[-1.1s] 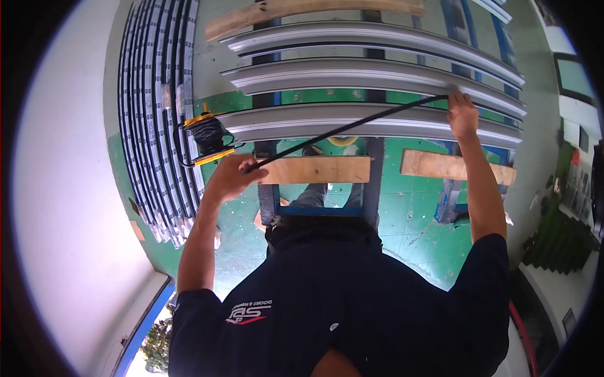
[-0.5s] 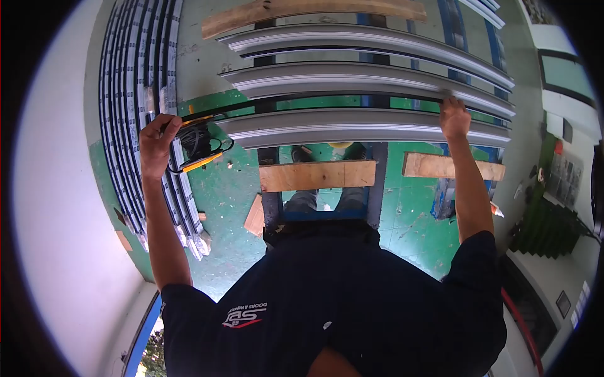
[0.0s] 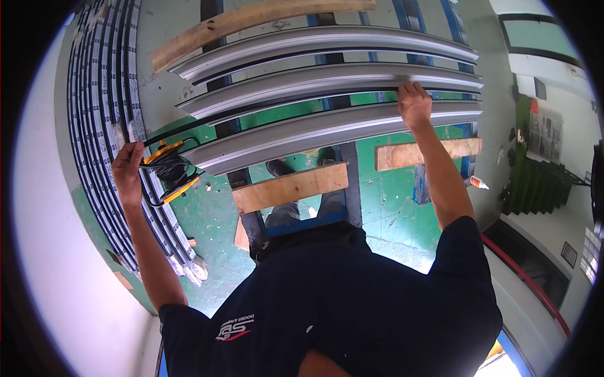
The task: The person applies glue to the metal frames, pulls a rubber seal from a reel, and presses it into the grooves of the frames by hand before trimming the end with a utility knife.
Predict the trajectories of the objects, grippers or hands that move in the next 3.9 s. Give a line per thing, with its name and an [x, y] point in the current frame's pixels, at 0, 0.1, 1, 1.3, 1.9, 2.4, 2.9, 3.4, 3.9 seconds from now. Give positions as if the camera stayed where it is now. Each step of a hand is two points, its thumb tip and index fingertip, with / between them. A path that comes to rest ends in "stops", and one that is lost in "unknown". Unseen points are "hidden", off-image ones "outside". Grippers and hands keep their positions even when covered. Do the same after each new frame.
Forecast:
black rubber seal strip: [278, 101] [278, 101] [297, 99] [298, 98] [299, 98] [293, 99] [259, 109] [255, 110] [251, 114]
left hand: [139, 146]/[143, 145] [138, 146]/[141, 144] [155, 157]/[156, 157] [158, 158]/[161, 157] [159, 151]/[162, 153] [160, 153]/[162, 156] [164, 149]/[165, 150] [165, 148]/[167, 149] [205, 132]/[198, 138]
right hand: [398, 94]/[402, 95] [400, 94]/[403, 95] [376, 100]/[378, 97] [370, 101]/[371, 97] [362, 101]/[362, 97] [351, 104]/[352, 101] [333, 106]/[331, 102] [303, 110]/[312, 96] [297, 113]/[301, 106]

